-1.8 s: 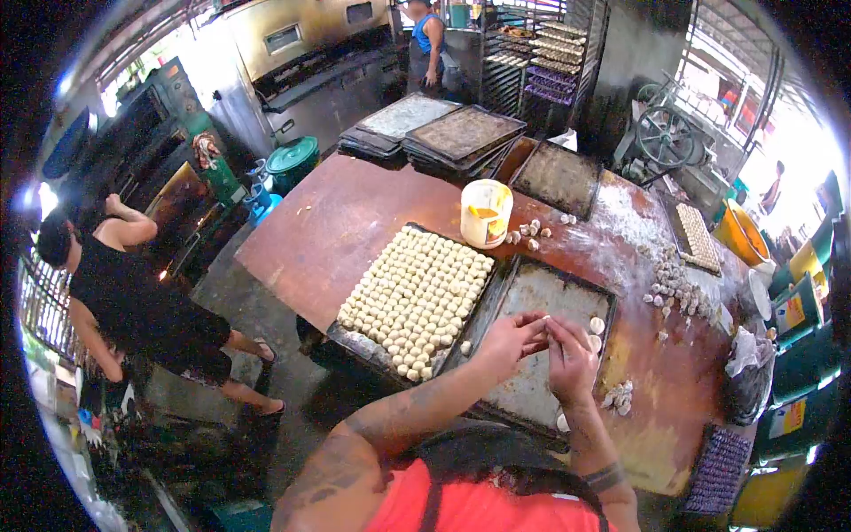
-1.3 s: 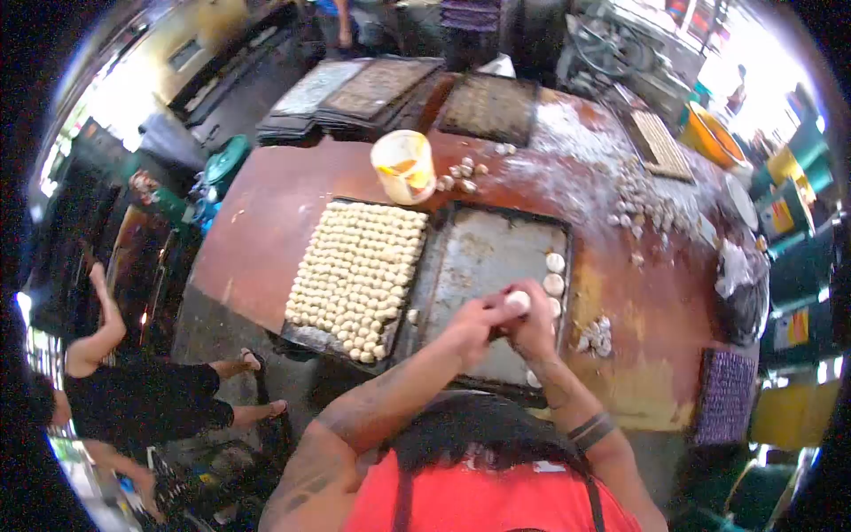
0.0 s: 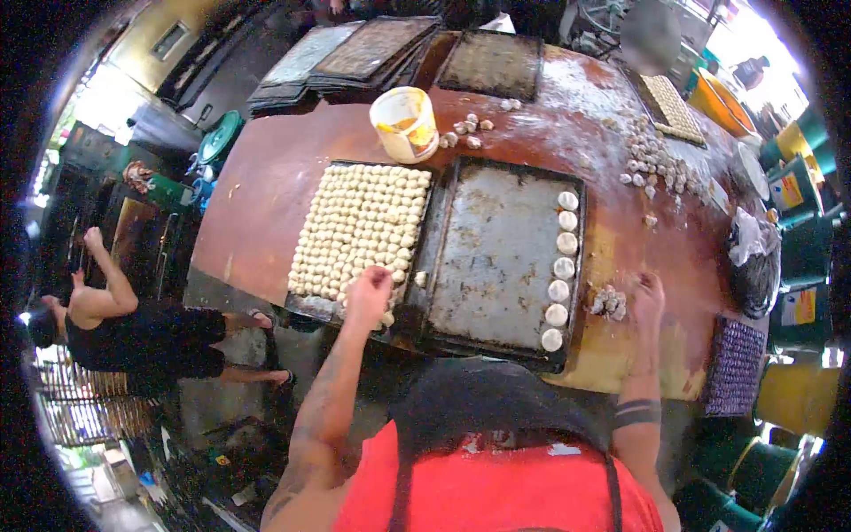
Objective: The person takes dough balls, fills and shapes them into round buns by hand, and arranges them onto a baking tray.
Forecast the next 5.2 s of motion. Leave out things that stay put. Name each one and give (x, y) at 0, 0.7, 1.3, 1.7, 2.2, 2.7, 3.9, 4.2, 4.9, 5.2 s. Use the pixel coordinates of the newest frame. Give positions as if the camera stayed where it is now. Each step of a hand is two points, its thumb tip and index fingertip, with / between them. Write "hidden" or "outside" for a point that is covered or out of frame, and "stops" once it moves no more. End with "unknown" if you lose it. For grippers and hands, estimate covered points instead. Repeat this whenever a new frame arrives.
round dough bun: hidden (461, 275) (481, 265) (469, 251) (475, 300) (505, 290) (523, 341) stops
round dough bun: hidden hidden hidden hidden hidden hidden (405, 267) (490, 287) (491, 266) (464, 255)
left hand: (391, 279)/(387, 275) (452, 268)/(452, 259) (476, 261)/(482, 247) (469, 260)/(462, 236) (480, 278)/(495, 264) (492, 307)/(488, 275) (406, 269)/(407, 266) (490, 282)/(488, 271) (487, 266)/(485, 251) (472, 251)/(472, 238)
right hand: (634, 283)/(640, 270) (486, 285)/(488, 272) (488, 268)/(490, 252) (489, 253)/(484, 238) (455, 309)/(461, 284) (507, 292)/(512, 281) (636, 297)/(626, 302) (503, 294)/(505, 281) (501, 261)/(498, 250) (487, 276)/(484, 258)

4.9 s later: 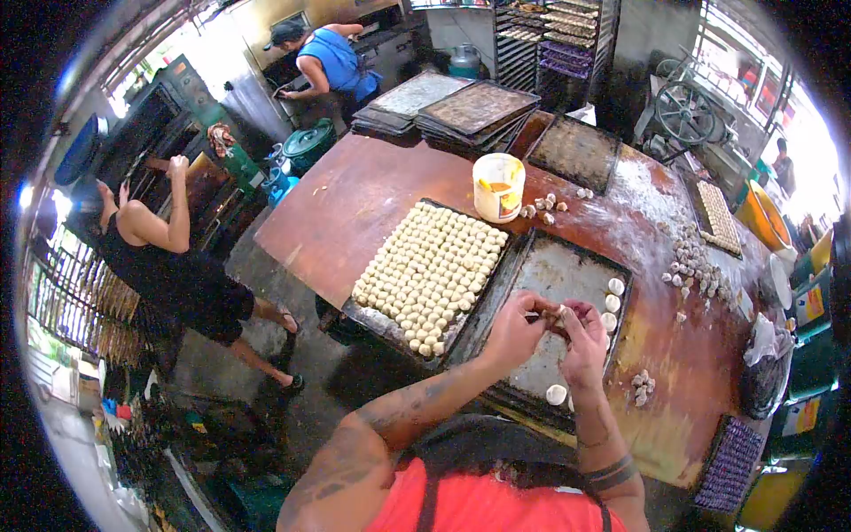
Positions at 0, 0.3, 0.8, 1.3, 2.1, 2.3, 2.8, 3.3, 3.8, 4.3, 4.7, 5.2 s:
round dough bun: (558, 314) (541, 299) (559, 321) (537, 384) stops
round dough bun: hidden hidden hidden hidden hidden (499, 309) (548, 339) (572, 321) (569, 348) (522, 375) stops
left hand: (552, 316)/(552, 305) (544, 300)/(544, 292) (554, 323)/(557, 314) (527, 355)/(534, 323) (464, 307)/(470, 304) (498, 313)/(500, 305) (541, 334)/(544, 327) (564, 332)/(563, 321) (568, 343)/(572, 340) (501, 360)/(496, 332) (490, 358)/(492, 347) (460, 335)/(461, 327)
right hand: (566, 313)/(564, 305) (552, 322)/(554, 307) (540, 338)/(559, 315) (547, 388)/(550, 372) (663, 388)/(661, 385) (615, 369)/(611, 376) (548, 345)/(557, 326) (583, 322)/(585, 310) (548, 350)/(561, 329) (527, 370)/(528, 366) (504, 405)/(507, 378) (638, 369)/(642, 363)

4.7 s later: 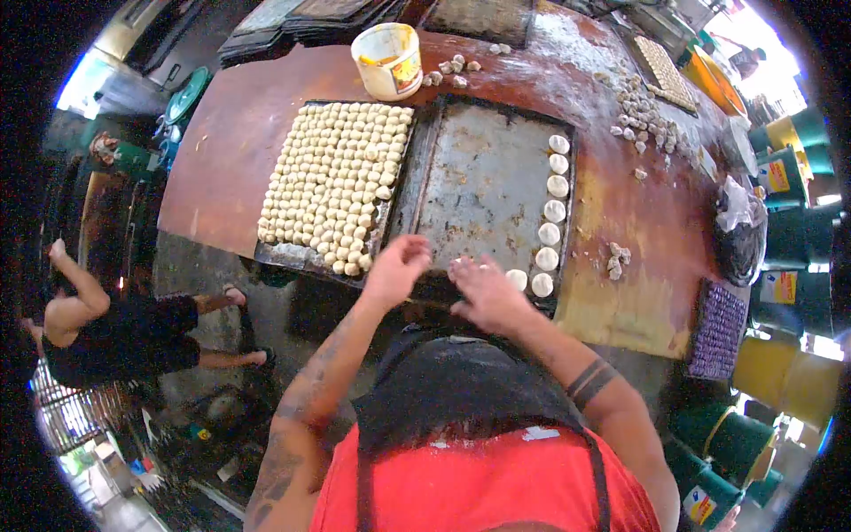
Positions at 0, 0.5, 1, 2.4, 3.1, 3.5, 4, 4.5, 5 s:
round dough bun: (461, 270) (490, 274) stops
round dough bun: hidden (382, 239) (506, 213) (532, 248) (483, 247) (490, 219) (526, 221) (511, 232) (498, 246)
left hand: (425, 258)/(424, 245) (383, 242)/(381, 232) (503, 214)/(505, 202) (508, 256)/(503, 221) (484, 249)/(482, 240) (494, 226)/(493, 216) (518, 220)/(522, 218) (507, 225)/(514, 220) (480, 249)/(473, 215)
right hand: (458, 308)/(452, 275) (604, 238)/(608, 231) (508, 224)/(509, 208) (540, 242)/(541, 242) (492, 254)/(493, 235) (502, 236)/(519, 207) (494, 229)/(507, 211) (491, 246)/(495, 224) (500, 238)/(503, 240)

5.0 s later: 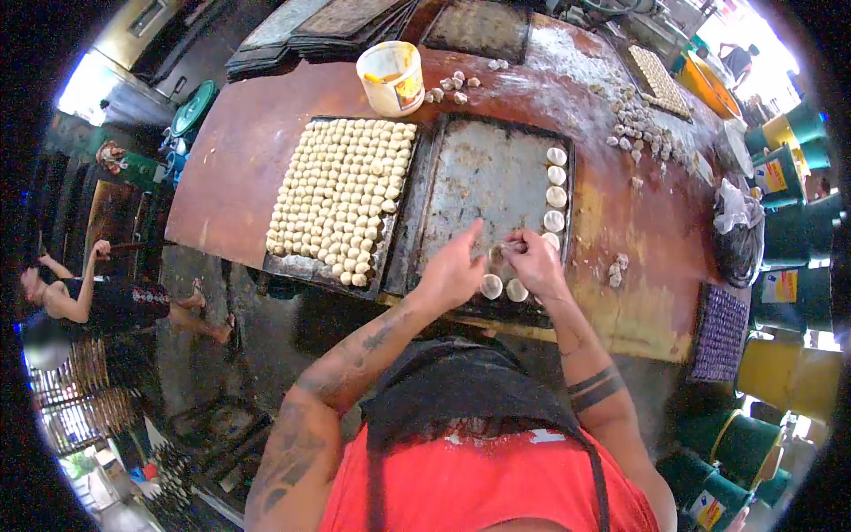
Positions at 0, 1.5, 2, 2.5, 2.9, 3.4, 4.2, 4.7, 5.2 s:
round dough bun: (500, 255) hidden (526, 266) stops
round dough bun: hidden (497, 209) (532, 187) (522, 213) (477, 209) (460, 278) stops
round dough bun: hidden hidden hidden hidden hidden hidden (434, 204) (513, 215) (514, 178)
left hand: (483, 258)/(476, 226) (493, 209)/(494, 199) (513, 191)/(511, 176) (518, 209)/(524, 194) (480, 222)/(476, 206) (422, 256)/(409, 227) (436, 206)/(434, 201) (504, 212)/(506, 202) (504, 183)/(504, 173)
right hand: (501, 248)/(505, 250) (495, 230)/(498, 206) (536, 187)/(531, 175) (492, 222)/(506, 192) (475, 236)/(487, 209) (465, 305)/(459, 279) (608, 257)/(604, 257) (512, 221)/(518, 199) (522, 184)/(523, 168)

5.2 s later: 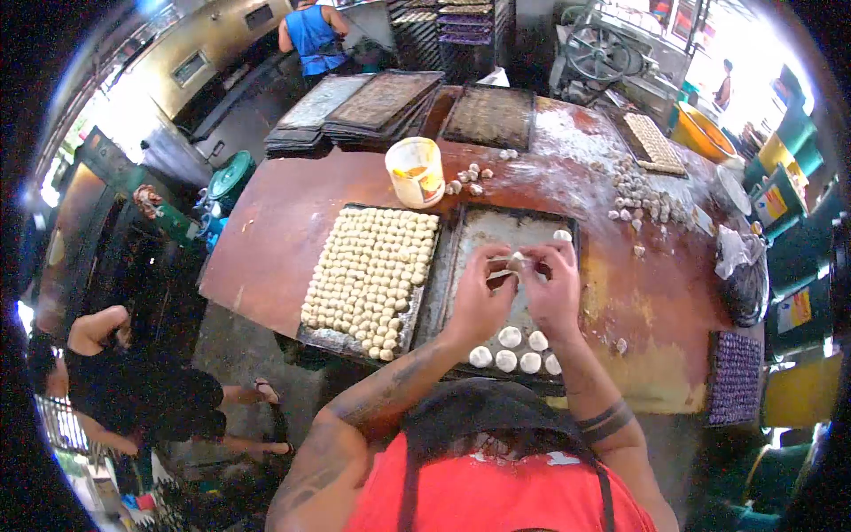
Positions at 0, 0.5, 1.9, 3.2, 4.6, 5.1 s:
round dough bun: (517, 262) (516, 292) (456, 353) stops
round dough bun: hidden hidden (421, 286) (514, 263) (483, 332) (483, 332)
left hand: (512, 266)/(511, 258) (516, 287)/(519, 280) (422, 292)/(422, 282) (510, 264)/(517, 259) (470, 317)/(468, 306) (442, 331)/(436, 327)
right hand: (526, 267)/(526, 253) (501, 294)/(508, 276) (621, 352)/(629, 343) (521, 287)/(525, 262) (531, 292)/(532, 282) (628, 202)/(638, 194)

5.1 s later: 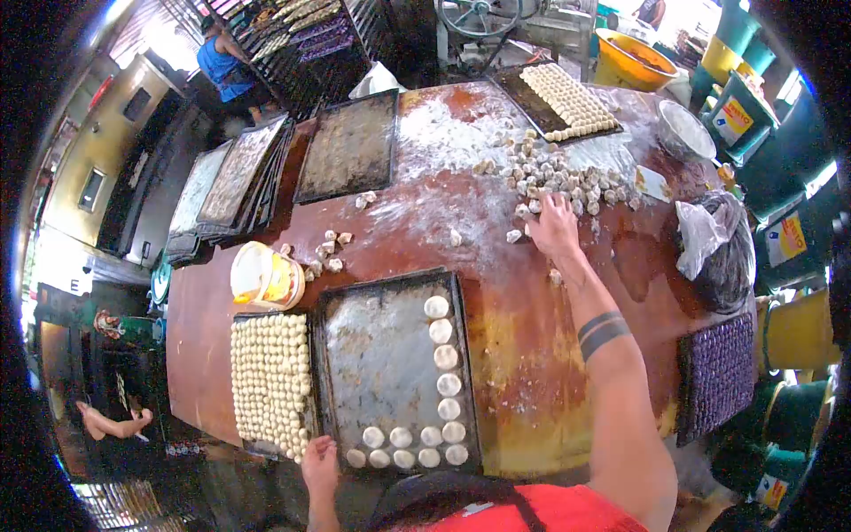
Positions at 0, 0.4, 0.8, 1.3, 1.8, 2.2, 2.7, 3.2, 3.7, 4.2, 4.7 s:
round dough bun: hidden hidden hidden hidden hidden hidden (319, 432) (314, 442) (285, 432) (334, 434) (343, 438)
bunch of floured dough pieces: (565, 186) (548, 198) (524, 250) (513, 310) stops
left hand: (333, 445)/(328, 440) (327, 453)/(320, 447) (354, 410)/(349, 401) (349, 441)/(342, 432) (288, 465)/(285, 461) (305, 436)/(302, 434) (324, 432)/(329, 419) (290, 452)/(303, 440) (285, 433)/(291, 417) (327, 438)/(337, 422) (282, 445)/(273, 433)
right hand: (527, 216)/(542, 197) (570, 163)/(580, 157) (540, 257)/(541, 236) (471, 176)/(471, 156) (549, 289)/(545, 269) (577, 372)/(581, 363) (324, 446)/(323, 436) (315, 437)/(317, 422) (303, 454)/(283, 441) (332, 448)/(325, 425) (345, 454)/(345, 427)

